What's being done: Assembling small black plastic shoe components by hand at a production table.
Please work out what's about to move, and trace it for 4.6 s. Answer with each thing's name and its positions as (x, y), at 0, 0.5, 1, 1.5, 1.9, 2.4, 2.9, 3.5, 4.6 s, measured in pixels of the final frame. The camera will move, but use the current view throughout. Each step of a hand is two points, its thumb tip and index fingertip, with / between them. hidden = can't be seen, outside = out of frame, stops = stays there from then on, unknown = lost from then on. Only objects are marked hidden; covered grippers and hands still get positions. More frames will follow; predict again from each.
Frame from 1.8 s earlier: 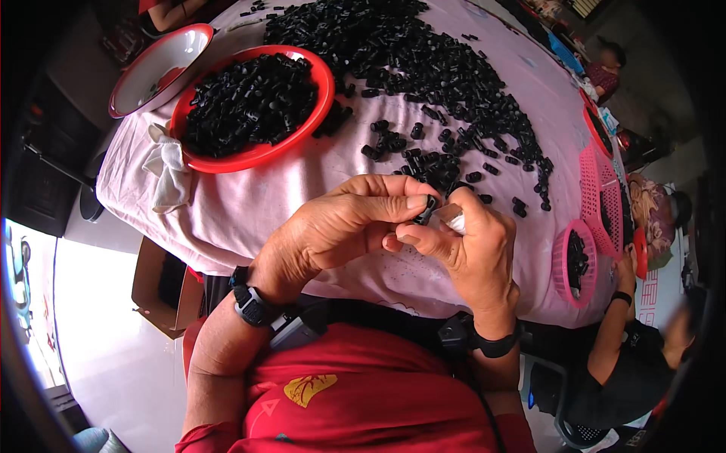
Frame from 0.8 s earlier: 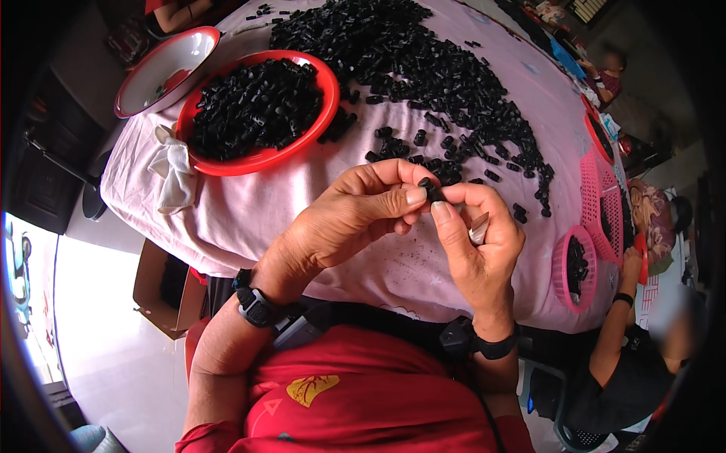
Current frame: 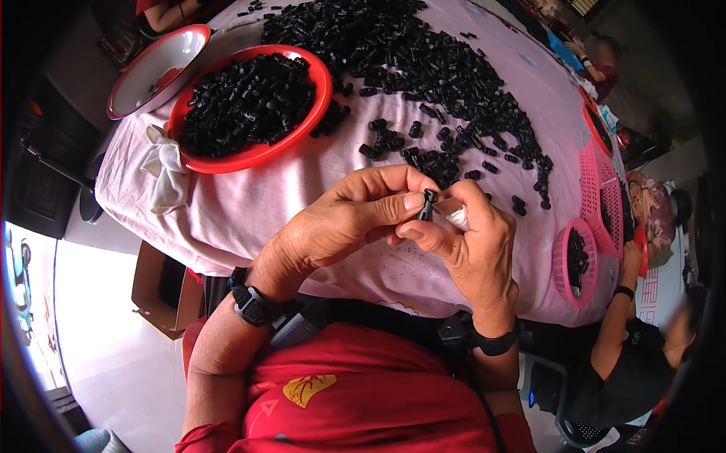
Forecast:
small black plastic piece: (427, 206) (426, 207) (427, 209) (426, 206) (422, 204) (421, 211) (429, 197) (440, 191) hidden
small blade with white-wrapped handle: (454, 216) (451, 217) (451, 220) (447, 224) (470, 225) (477, 225) (470, 225) (481, 212) hidden
left hand: (419, 198)/(437, 196) (420, 200)/(435, 199) (421, 202)/(435, 199) (420, 201)/(434, 200) (415, 197)/(431, 202) (418, 194)/(432, 203) (417, 188)/(428, 194) (430, 192)/(424, 200) (308, 104)/(314, 92)
right hand: (401, 232)/(448, 211) (398, 233)/(449, 220) (397, 235)/(447, 220) (399, 226)/(441, 217) (422, 209)/(437, 194) (434, 204)/(435, 190) (421, 214)/(438, 177) (449, 201)/(435, 181) (464, 179)/(465, 164)

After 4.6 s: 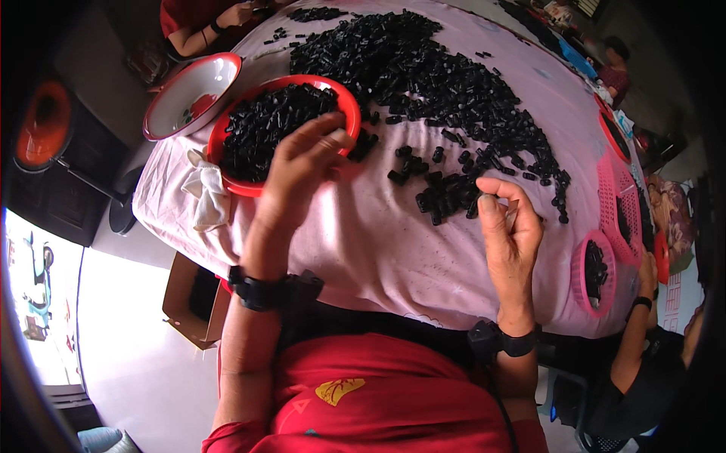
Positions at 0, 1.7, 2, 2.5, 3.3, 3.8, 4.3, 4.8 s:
small black plastic piece: hidden (440, 210) (441, 212) (449, 226) stops
small blade with white-wrapped handle: hidden (474, 258) (478, 261) (471, 235) (469, 235) (467, 236) (465, 239) (470, 235)
left hand: (339, 134)/(343, 123) (430, 199)/(444, 204) (431, 201)/(446, 204) (440, 212)/(455, 214) (438, 215)/(451, 216) stops
right hand: (481, 200)/(482, 186) (439, 230)/(453, 206) (436, 236)/(458, 220) (424, 247)/(465, 231) (422, 245)/(472, 239) (424, 245)/(469, 239) (422, 246)/(461, 239) (423, 248)/(469, 240)

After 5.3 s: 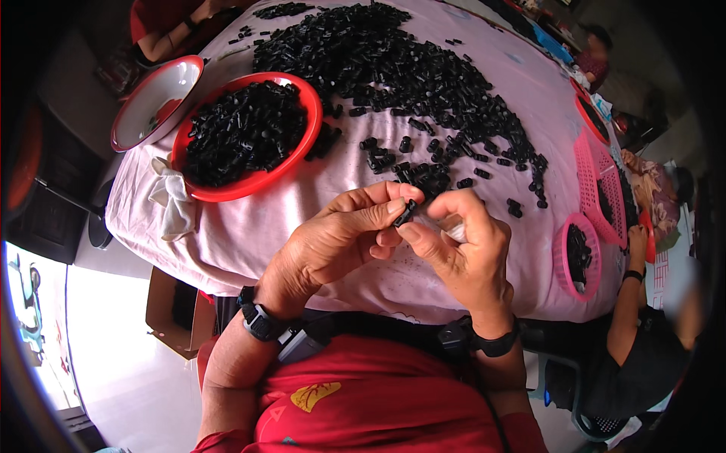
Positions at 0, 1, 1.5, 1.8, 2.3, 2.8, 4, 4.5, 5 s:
small blade with white-wrapped handle: (454, 231) (450, 243) (442, 228) (441, 228) (442, 227) (441, 227) (437, 232) (448, 238) (448, 239)
left hand: (400, 202)/(414, 200) (396, 194)/(419, 190) (407, 203)/(431, 200) (405, 205)/(426, 202) (405, 209)/(426, 203) (405, 209)/(426, 202) (402, 208)/(424, 202) (393, 197)/(411, 196) (396, 195)/(413, 188)
right hand: (406, 229)/(433, 213) (400, 233)/(426, 225) (390, 244)/(435, 223) (389, 244)/(438, 225) (390, 243)/(439, 224) (391, 239)/(440, 223) (388, 247)/(431, 229) (413, 228)/(420, 197) (410, 223)/(426, 210)

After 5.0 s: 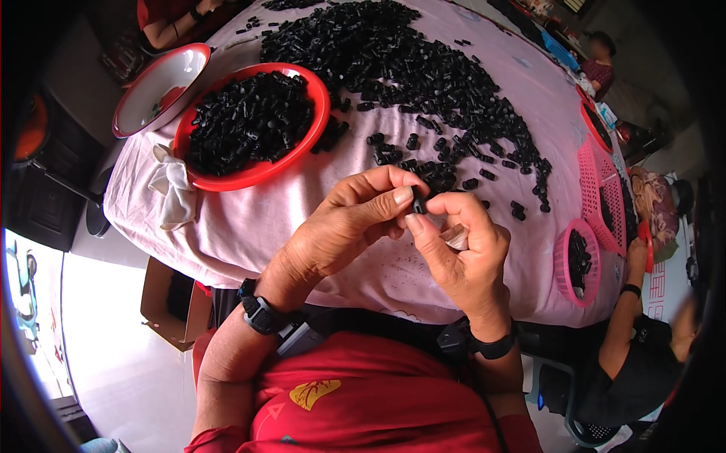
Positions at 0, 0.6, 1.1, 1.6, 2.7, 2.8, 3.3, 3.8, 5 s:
small black plastic piece: (417, 202) (421, 217) (422, 215) (419, 216) (419, 212) (419, 212) (418, 214) (413, 209) (416, 208)
small blade with white-wrapped handle: (455, 238) (448, 225) (445, 225) (444, 226) (440, 227) (442, 227) (444, 226) (457, 233) (448, 226)
left hand: (404, 191)/(421, 186) (418, 206)/(437, 207) (415, 204)/(434, 203) (417, 201)/(434, 201) (412, 202)/(430, 202) (414, 200)/(431, 200) (415, 201)/(431, 201) (408, 197)/(424, 193) (409, 195)/(427, 195)
right hand: (417, 220)/(433, 207) (397, 240)/(444, 219) (397, 239)/(444, 223) (398, 238)/(441, 225) (395, 237)/(439, 227) (396, 238)/(440, 227) (398, 236)/(442, 225) (410, 226)/(435, 205) (402, 230)/(438, 218)

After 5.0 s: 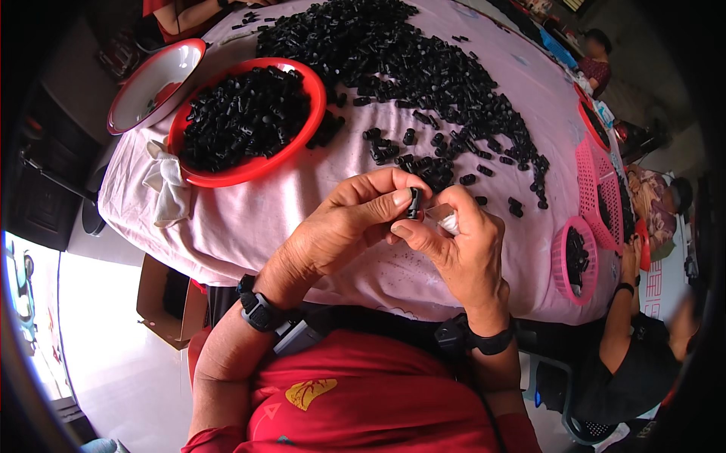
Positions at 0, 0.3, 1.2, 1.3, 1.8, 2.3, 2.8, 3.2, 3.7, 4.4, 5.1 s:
small blade with white-wrapped handle: (446, 222) (443, 219) (441, 221) (437, 224) (457, 224) (462, 219) (451, 229) (445, 223) stops
left hand: (405, 191)/(424, 191) (408, 198)/(426, 199) (408, 199)/(427, 199) (408, 198)/(427, 198) (404, 197)/(417, 189) (400, 187)/(414, 180) (398, 186)/(414, 182) (409, 203)/(426, 197) stops
right hand: (399, 226)/(436, 214) (394, 231)/(439, 216) (392, 233)/(436, 222) (390, 235)/(434, 223) (419, 208)/(421, 196) (426, 203)/(424, 194) (409, 214)/(429, 204) (394, 230)/(435, 216) (390, 238)/(437, 223) stops

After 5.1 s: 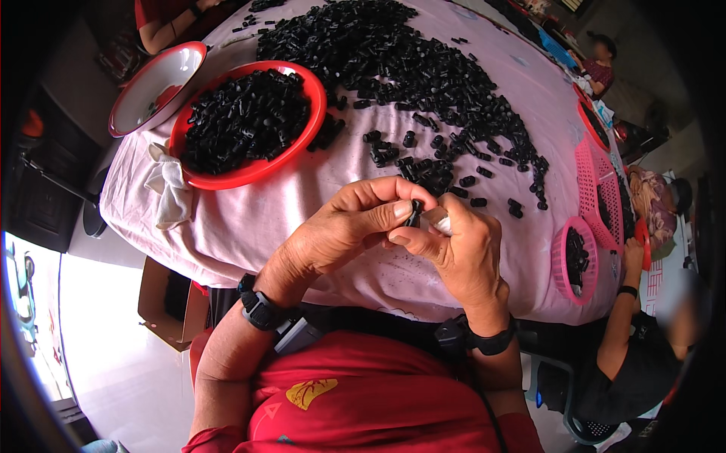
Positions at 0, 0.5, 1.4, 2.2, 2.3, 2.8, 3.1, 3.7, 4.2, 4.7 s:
small black plastic piece: (414, 214) (412, 198) (416, 208) (418, 210) (419, 211) (420, 211) (417, 206) (414, 203) (420, 203) (415, 196)
small blade with white-wrapped handle: (440, 224) (445, 232) (468, 222) (444, 222) (445, 222) (443, 223) (459, 227) (455, 230) (462, 232) (448, 242)
left hand: (410, 204)/(430, 202) (401, 190)/(417, 187) (406, 197)/(416, 192) (406, 204)/(428, 194) (406, 206)/(428, 195) (406, 207)/(427, 197) (403, 200)/(422, 191) (399, 191)/(411, 188) (402, 188)/(413, 189) (400, 185)/(417, 185)
right hand: (390, 238)/(435, 225) (406, 220)/(431, 207) (428, 202)/(430, 187) (395, 234)/(435, 220) (395, 235)/(438, 219) (393, 235)/(438, 222) (407, 226)/(439, 213) (413, 223)/(420, 183) (416, 224)/(424, 184) (410, 217)/(423, 183)

